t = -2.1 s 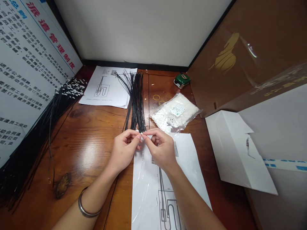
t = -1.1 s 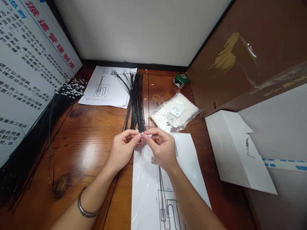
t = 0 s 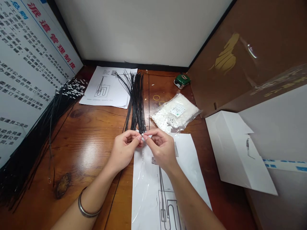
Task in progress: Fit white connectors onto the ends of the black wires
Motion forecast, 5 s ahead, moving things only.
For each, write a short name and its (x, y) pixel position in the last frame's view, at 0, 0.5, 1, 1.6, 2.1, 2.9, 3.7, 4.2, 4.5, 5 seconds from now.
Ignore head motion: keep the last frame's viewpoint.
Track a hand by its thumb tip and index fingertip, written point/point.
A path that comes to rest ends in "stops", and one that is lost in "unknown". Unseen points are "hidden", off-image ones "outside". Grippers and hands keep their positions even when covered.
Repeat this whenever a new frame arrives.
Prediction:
thin black wire: (118, 181) (118, 181) (118, 181) (118, 180) (119, 180) (120, 180) (119, 180) (119, 180) (137, 180) (132, 181)

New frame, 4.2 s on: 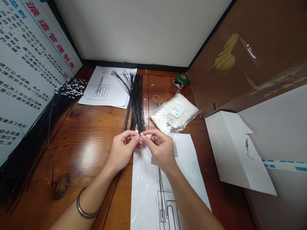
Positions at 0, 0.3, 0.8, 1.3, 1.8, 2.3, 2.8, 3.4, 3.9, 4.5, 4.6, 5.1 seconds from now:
thin black wire: (118, 181) (136, 181) (131, 181) (127, 182) (122, 183) (120, 188) (46, 151) (52, 146) stops
small white connector: (141, 135) (141, 136) (141, 135) (140, 136) (144, 136) (138, 133) (75, 105) hidden hidden hidden hidden hidden
thin black wire: hidden hidden hidden hidden hidden hidden hidden hidden (132, 131) (140, 149) (134, 159) (134, 171)
small white connector: hidden hidden hidden hidden hidden hidden hidden (170, 124) (165, 125) (138, 139) stops
left hand: (142, 136)/(141, 139) (143, 137)/(142, 141) (142, 136)/(142, 139) (142, 137)/(142, 140) (144, 138)/(143, 139) (140, 136)/(139, 140) (72, 107)/(75, 103) (131, 132)/(128, 136) (133, 140)/(132, 143) (138, 134)/(136, 149) (139, 135)/(137, 147) (142, 149)/(132, 161)
right hand: (143, 136)/(142, 136) (143, 136)/(142, 136) (146, 136)/(142, 137) (145, 136)/(141, 137) (149, 132)/(145, 133) (157, 130)/(154, 127) (174, 124)/(172, 121) (172, 124)/(170, 123) (167, 124)/(164, 123) (140, 140)/(140, 142) (135, 147)/(136, 148) (141, 136)/(140, 138)

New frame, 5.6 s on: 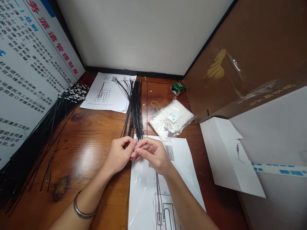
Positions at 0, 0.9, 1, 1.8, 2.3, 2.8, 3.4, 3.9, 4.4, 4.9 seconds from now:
thin black wire: (131, 172) (134, 176) (132, 179) (125, 183) (124, 184) (124, 183) (122, 184) (121, 184) (120, 184) (119, 184)
small white connector: hidden hidden hidden (139, 138) (140, 143) (144, 134) (141, 135) stops
left hand: (138, 140)/(136, 150) (133, 136)/(132, 146) (136, 137)/(134, 147) (138, 148)/(134, 155) (140, 146)/(136, 155) (139, 147)/(137, 155) (139, 145)/(139, 150) (140, 138)/(140, 141) (143, 140)/(142, 144) (142, 140)/(141, 145)
right hand: (136, 150)/(137, 150) (139, 145)/(139, 147) (135, 150)/(136, 151) (143, 138)/(142, 138) (143, 142)/(142, 142) (146, 136)/(145, 136) (144, 138)/(142, 139) (146, 136)/(144, 136) (144, 138)/(143, 137) (143, 138)/(141, 137)

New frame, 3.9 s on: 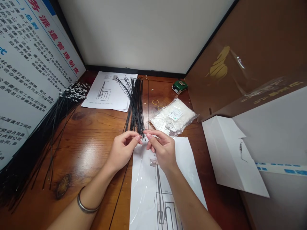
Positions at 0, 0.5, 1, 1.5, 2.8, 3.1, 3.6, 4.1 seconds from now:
thin black wire: (123, 182) (122, 182) (120, 182) (120, 182) (127, 183) (129, 182) (138, 182) (138, 182)
left hand: (141, 137)/(142, 139) (144, 138)/(143, 143) (144, 138)/(142, 143) (144, 139)/(143, 143) (146, 140)/(145, 144) (144, 139)/(146, 147) (144, 143)/(144, 151) (146, 141)/(144, 152)

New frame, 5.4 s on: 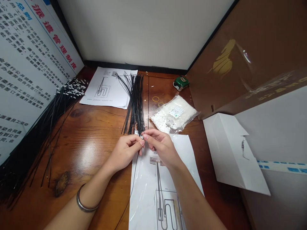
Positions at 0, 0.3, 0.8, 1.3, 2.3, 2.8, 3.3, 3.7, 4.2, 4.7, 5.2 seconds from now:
thin black wire: (133, 181) (130, 181) (131, 181) (122, 181) (112, 181) stops
left hand: (144, 141)/(142, 151) (143, 139)/(142, 150) (145, 138)/(141, 149) (142, 138)/(142, 149) (143, 137)/(141, 145) (142, 134)/(141, 143) (143, 136)/(142, 141) (145, 137)/(143, 140) (143, 135)/(142, 138) (145, 135)/(143, 139) (144, 136)/(143, 140)

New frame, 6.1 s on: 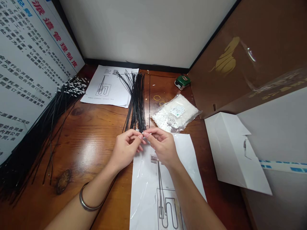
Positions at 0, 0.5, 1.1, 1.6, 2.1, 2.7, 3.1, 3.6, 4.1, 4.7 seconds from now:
thin black wire: (114, 181) (114, 181) (114, 182) (113, 182) (114, 182) (115, 182) (114, 181) (128, 181) stops

